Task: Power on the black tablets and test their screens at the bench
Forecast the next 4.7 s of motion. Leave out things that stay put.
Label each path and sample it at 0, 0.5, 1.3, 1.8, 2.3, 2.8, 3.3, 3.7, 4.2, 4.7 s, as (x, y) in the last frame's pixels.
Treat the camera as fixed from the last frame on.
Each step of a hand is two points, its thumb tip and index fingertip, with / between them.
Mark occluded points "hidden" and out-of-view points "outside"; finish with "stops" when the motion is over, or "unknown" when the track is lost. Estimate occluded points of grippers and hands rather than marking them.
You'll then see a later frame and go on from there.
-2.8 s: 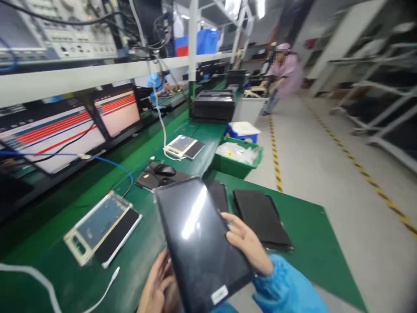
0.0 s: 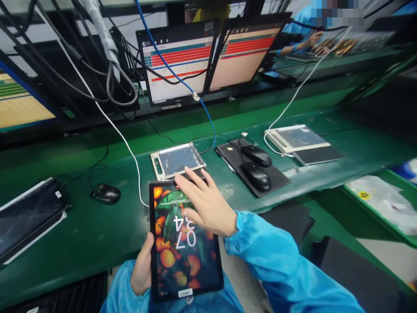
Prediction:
black tablet with white label: (185, 239) (174, 220) (203, 250) (181, 231) (179, 240) (182, 240) (179, 240) (177, 239) (166, 227) (167, 228)
left hand: (159, 229)/(179, 229) (149, 223)/(165, 214) (175, 233)/(201, 242) (152, 225)/(175, 222) (149, 233)/(174, 236) (143, 233)/(174, 230) (140, 234)/(172, 225) (136, 237)/(169, 232) (135, 224)/(156, 214) (132, 222)/(155, 210)
right hand: (178, 210)/(174, 179) (242, 235)/(227, 215) (192, 182)/(186, 177) (228, 237)/(208, 212) (250, 310)/(206, 254) (220, 256)/(204, 218) (207, 245)/(199, 204) (196, 238)/(185, 197) (249, 255)/(229, 240) (215, 285)/(197, 258)

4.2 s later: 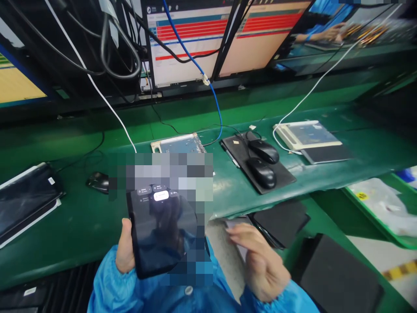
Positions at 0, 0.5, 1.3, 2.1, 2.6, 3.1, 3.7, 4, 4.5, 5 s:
black tablet with white label: (166, 222) (167, 223) (168, 218) (168, 216) (163, 193) (166, 213) (163, 220) (162, 218) (179, 205) (194, 194)
left hand: (132, 217)/(155, 207) (129, 215)/(155, 204) (138, 221)/(167, 216) (136, 209)/(163, 206) (148, 178)/(164, 182) (133, 203)/(166, 195) (134, 204)/(155, 200) (132, 205)/(154, 202) unknown
right hand: (256, 256)/(234, 239) (215, 283)/(196, 253) (194, 252)/(183, 220) (244, 185)/(247, 174) (256, 164)/(259, 155) (193, 223)/(183, 201) (233, 185)/(234, 172) (219, 198)/(214, 185) (203, 215)/(188, 202) (238, 205)/(215, 198)

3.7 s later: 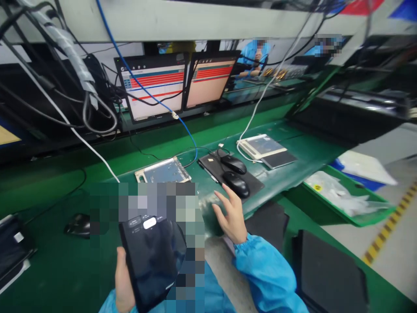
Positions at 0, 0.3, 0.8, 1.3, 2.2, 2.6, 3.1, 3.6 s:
black tablet with white label: (155, 256) (154, 255) (169, 235) (182, 219) (168, 225) (198, 237) (243, 232) (242, 225)
white charging cable: (81, 141) (81, 141) (81, 141) (81, 141) (81, 141) (81, 141) (92, 153) (87, 160)
right hand: (215, 203)/(213, 191) (206, 219)/(199, 207) (193, 240)/(178, 229) (223, 223)/(202, 219) (228, 179)/(226, 174) (234, 218)/(219, 215) (255, 227)/(249, 226) (250, 221)/(244, 216)

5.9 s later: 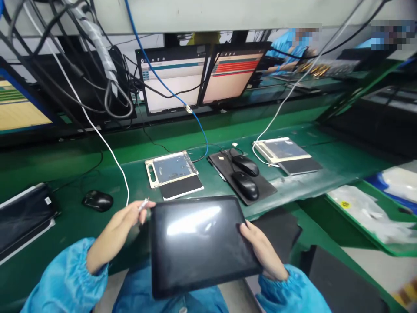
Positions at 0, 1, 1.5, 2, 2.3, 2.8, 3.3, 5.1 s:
black tablet with white label: (203, 244) (224, 248) (232, 250) (233, 243) (194, 206) (173, 178) (174, 178) (169, 173)
white charging cable: (101, 137) (107, 146) (108, 146) (106, 142) (108, 137) (119, 152) stops
left hand: (140, 201)/(153, 205) (173, 259)/(167, 283) (168, 257)/(151, 276) (162, 247)/(156, 267) (151, 212)/(156, 205) (146, 181)/(144, 179) (147, 179)/(144, 176) unknown

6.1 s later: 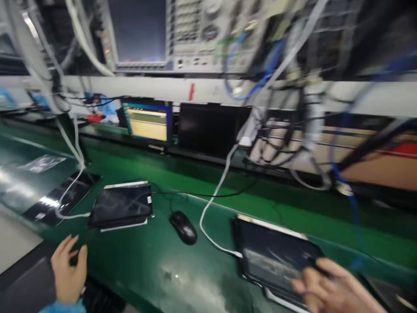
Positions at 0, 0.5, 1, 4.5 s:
thin stylus pen: (254, 235) (163, 203) (163, 197) hidden
left hand: (81, 245)/(70, 234) (83, 212)/(83, 205) (84, 216)/(90, 212) unknown

